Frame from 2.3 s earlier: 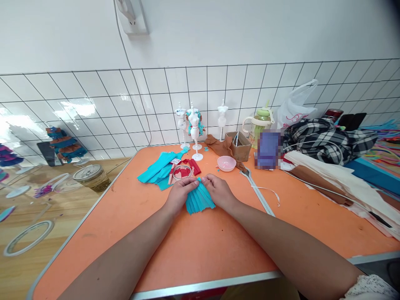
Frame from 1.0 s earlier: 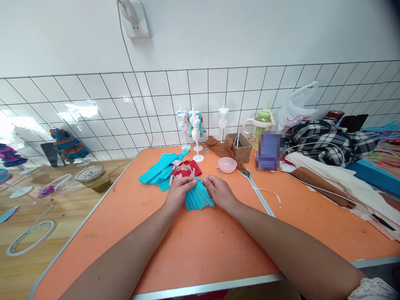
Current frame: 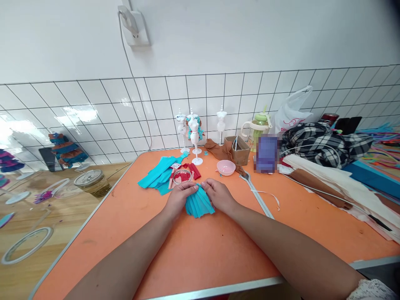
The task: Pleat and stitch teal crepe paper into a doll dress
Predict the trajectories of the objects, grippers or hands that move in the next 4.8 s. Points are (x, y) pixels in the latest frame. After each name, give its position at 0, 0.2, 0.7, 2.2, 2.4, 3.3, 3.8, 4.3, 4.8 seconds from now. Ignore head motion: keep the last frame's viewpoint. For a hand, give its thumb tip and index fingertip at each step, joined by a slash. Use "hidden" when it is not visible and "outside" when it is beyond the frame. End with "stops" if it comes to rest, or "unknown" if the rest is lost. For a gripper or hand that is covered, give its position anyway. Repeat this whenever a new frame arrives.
pleated teal crepe paper piece: (199, 203) (199, 205) (197, 200) (198, 204) (198, 204) (184, 192) (187, 193) (190, 197) (190, 201)
left hand: (198, 187)/(198, 186) (199, 188)/(199, 188) (197, 185)/(196, 184) (199, 188)/(198, 186) (200, 188)/(199, 187) (182, 176)/(181, 176) (185, 178)/(188, 178) (190, 181)/(192, 182) (193, 185)/(189, 182)
right hand: (202, 183)/(205, 193) (202, 183)/(204, 192) (202, 183)/(205, 192) (202, 183)/(205, 193) (202, 183)/(203, 192) (210, 189)/(208, 185) (213, 193)/(211, 198) (240, 140)/(237, 140) (209, 175)/(207, 172)

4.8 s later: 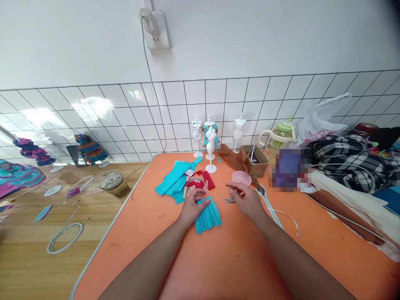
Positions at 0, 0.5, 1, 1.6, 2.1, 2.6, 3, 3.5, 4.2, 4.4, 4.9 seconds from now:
pleated teal crepe paper piece: (208, 216) (217, 214) (215, 212) (214, 221) (214, 226) (214, 219) stops
left hand: (211, 200)/(206, 194) (215, 209)/(213, 195) (214, 204)/(214, 202) (216, 205)/(214, 203) (215, 204)/(215, 207) (216, 204)/(214, 205) (216, 203)/(213, 204) (216, 202)/(214, 205) (214, 200)/(213, 199) (213, 202)/(211, 195) (216, 205)/(214, 202)
right hand: (228, 193)/(225, 187) (224, 203)/(223, 204) (227, 199)/(223, 193) (220, 208)/(220, 207) (219, 212)/(219, 211) (219, 210)/(219, 203) (220, 207)/(220, 207) (219, 207)/(218, 203) (222, 207)/(220, 205) stops

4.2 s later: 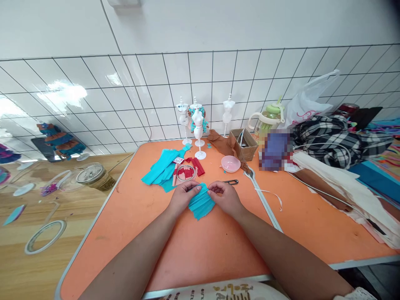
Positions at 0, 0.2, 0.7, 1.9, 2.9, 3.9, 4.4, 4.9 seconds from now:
pleated teal crepe paper piece: (201, 203) (202, 202) (202, 204) (202, 206) (203, 203) (203, 204) (197, 190) (203, 190)
left hand: (201, 186)/(201, 185) (200, 188)/(198, 182) (204, 191)/(202, 188) (204, 192)/(204, 193) (206, 191)/(205, 191) (204, 189)/(205, 186) (191, 189)/(197, 188) (195, 190)/(200, 188)
right hand: (210, 192)/(209, 191) (210, 193)/(209, 192) (210, 194)/(209, 193) (208, 194)/(209, 194) (209, 192)/(209, 190) (209, 191)/(209, 191) (222, 193)/(213, 178) (217, 188)/(212, 186)

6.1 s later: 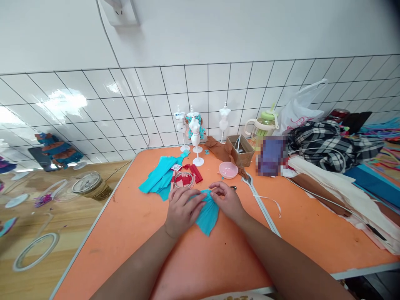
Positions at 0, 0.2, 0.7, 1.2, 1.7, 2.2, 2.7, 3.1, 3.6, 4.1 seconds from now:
pleated teal crepe paper piece: (208, 212) (205, 212) (201, 213) (199, 195) stops
left hand: (200, 203)/(204, 199) (201, 199)/(204, 192) (189, 192)/(204, 196) (190, 195)/(196, 194) (191, 213)/(204, 206) (201, 206)/(200, 209) (200, 205)/(199, 209) (201, 204)/(199, 207) (201, 205)/(199, 206) (198, 205)/(195, 191)
right hand: (212, 194)/(210, 188) (211, 197)/(208, 189) (209, 195)/(211, 196) (212, 196)/(209, 194) (216, 203)/(212, 202) (214, 205)/(213, 206) (213, 204)/(212, 207) (214, 202)/(214, 206) (212, 204)/(213, 207) (214, 205)/(215, 204)

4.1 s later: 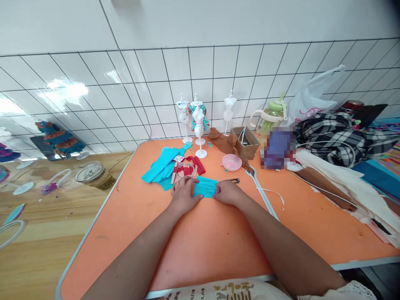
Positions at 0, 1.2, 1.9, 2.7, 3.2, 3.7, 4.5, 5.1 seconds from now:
left hand: (201, 196)/(198, 183) (194, 184)/(197, 183) (209, 197)/(210, 197) (205, 195)/(207, 201) (200, 185)/(203, 186) (202, 188)/(208, 185) (203, 187)/(206, 185) (206, 191)/(209, 189)
right hand: (216, 197)/(218, 196) (266, 193)/(264, 190) (217, 194)/(218, 200) (211, 195)/(210, 199) (218, 189)/(213, 191) (259, 182)/(258, 178) (243, 169)/(242, 169) (211, 191)/(210, 192)

